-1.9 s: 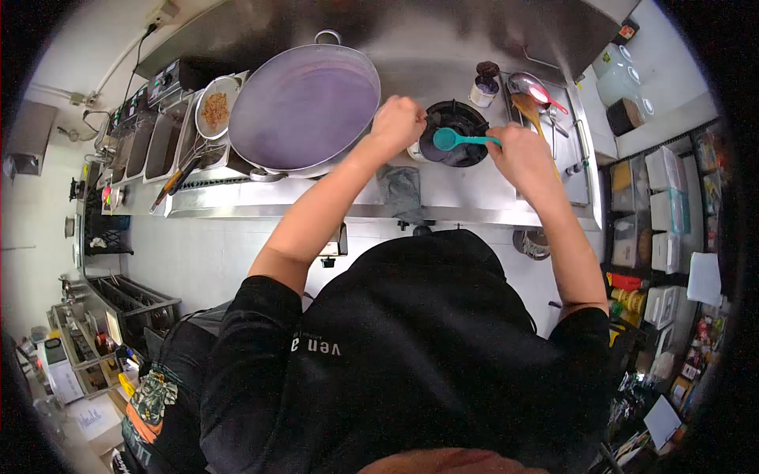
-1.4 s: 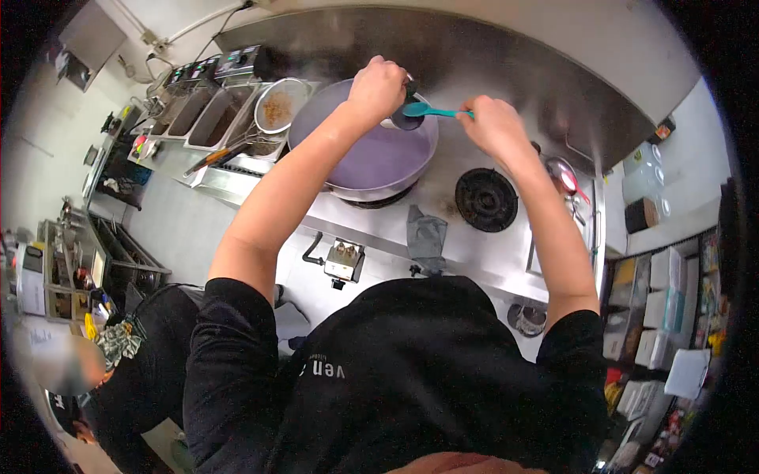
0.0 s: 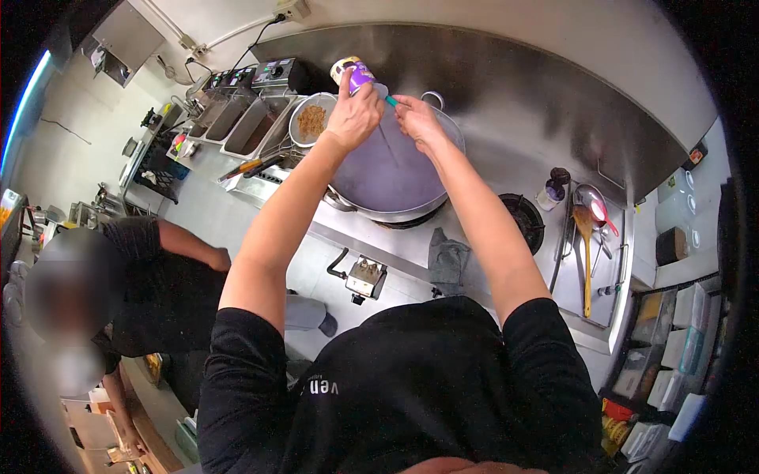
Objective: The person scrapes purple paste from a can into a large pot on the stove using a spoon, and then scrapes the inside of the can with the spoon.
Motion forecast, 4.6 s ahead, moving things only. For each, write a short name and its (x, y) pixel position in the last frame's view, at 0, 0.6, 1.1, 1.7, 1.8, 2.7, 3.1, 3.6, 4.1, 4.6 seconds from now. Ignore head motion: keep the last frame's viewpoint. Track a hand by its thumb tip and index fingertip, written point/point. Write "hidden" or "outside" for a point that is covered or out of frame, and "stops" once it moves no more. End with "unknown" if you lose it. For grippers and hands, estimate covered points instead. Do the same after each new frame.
teal plastic spoon: (391, 102) (400, 98) (416, 97) (428, 97) (430, 97) (421, 85) (419, 95) (423, 90) (428, 112) (431, 130)
open can with purple and white label: (357, 78) (371, 67) (385, 65) (397, 63) (399, 64) (399, 75) (392, 74) (395, 75) (390, 83) (391, 80)
left hand: (375, 109)/(372, 106) (388, 110)/(384, 106) (402, 109)/(399, 105) (412, 109)/(408, 105) (414, 110)/(410, 106) (402, 90)/(401, 86) (392, 98)/(393, 92) (397, 102)/(397, 98) (393, 110)/(392, 105) (393, 112)/(393, 109)
right hand: (394, 107)/(389, 101) (403, 100)/(401, 94) (418, 101)/(414, 92) (431, 100)/(427, 91) (434, 101)/(428, 93) (431, 96)/(430, 86) (436, 107)/(433, 95) (435, 107)/(433, 94) (450, 137)/(444, 116) (454, 150)/(449, 131)

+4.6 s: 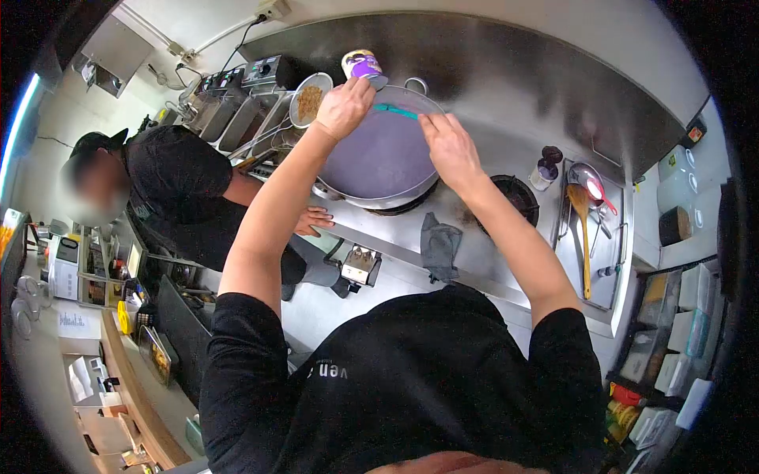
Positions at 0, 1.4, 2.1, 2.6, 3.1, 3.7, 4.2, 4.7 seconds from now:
teal plastic spoon: (404, 114) (439, 152) (534, 249) (572, 282) (545, 270) (597, 280) (594, 283) (601, 285)
open can with purple and white label: (363, 69) (357, 125) (476, 231) (520, 265) (527, 268) (527, 267) (526, 268) (534, 270)
left hand: (368, 100)/(367, 97) (325, 111)/(321, 109) (465, 206)/(465, 199) (516, 253)/(513, 249) (525, 265)/(524, 264) (537, 289)/(536, 274) (533, 298)/(533, 275) (534, 295)/(540, 259)
right hand: (429, 132)/(423, 114) (472, 185)/(468, 173) (564, 285)/(562, 269) (589, 293)/(587, 286) (553, 271)/(551, 278) (613, 299)/(611, 296) (610, 303)/(608, 296) (618, 307)/(615, 299)

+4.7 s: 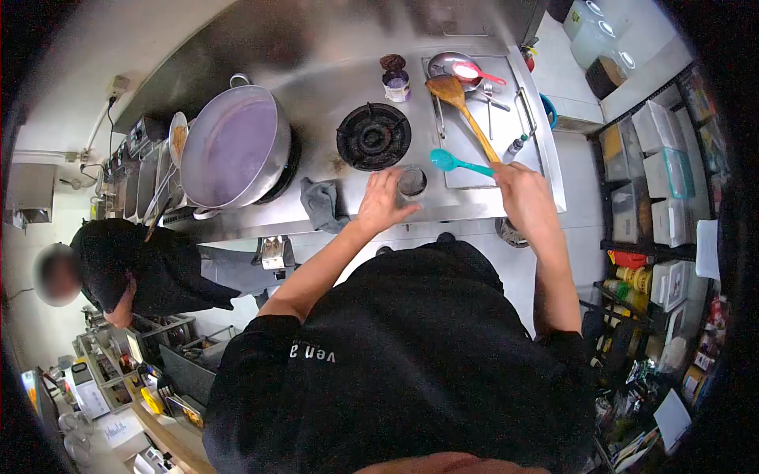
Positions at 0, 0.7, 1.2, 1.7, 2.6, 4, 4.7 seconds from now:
teal plastic spoon: (465, 165) (516, 153) (537, 136) (532, 144) (477, 123) (417, 170) (411, 175)
open can with purple and white label: (410, 182) (412, 175) (470, 149) stops
open can with purple and white label: (396, 85) (396, 85) (396, 85) (396, 85) (388, 96) (405, 178) (405, 173)
left hand: (416, 208)/(401, 169) (422, 190)/(397, 151) (472, 166)/(462, 116) (389, 56)/(390, 45) (373, 71)/(370, 67) (384, 161)/(384, 159) (384, 156)/(384, 153)
right hand: (504, 180)/(497, 173) (549, 177)/(547, 164) (573, 163)/(567, 154) (567, 172)/(562, 164) (514, 143)/(508, 131) (437, 171)/(435, 170) (427, 178)/(426, 172)

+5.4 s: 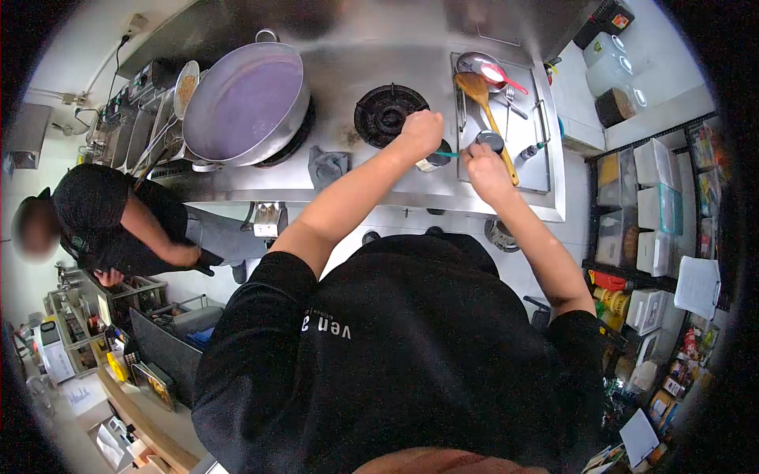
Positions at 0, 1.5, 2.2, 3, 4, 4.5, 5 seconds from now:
left hand: (432, 133)/(430, 130) (426, 132)/(426, 130) (417, 142)/(419, 138) (420, 141)/(423, 135) (430, 138)/(431, 136) stops

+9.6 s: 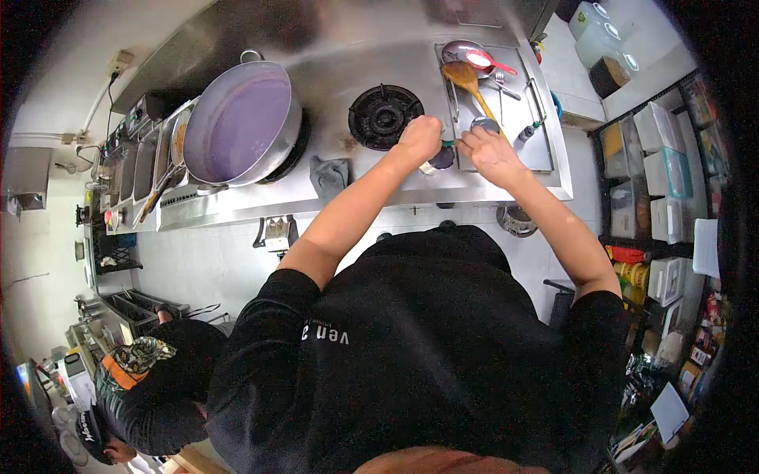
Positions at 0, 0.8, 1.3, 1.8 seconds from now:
teal plastic spoon: (451, 143) (445, 158) (440, 146) (449, 151)

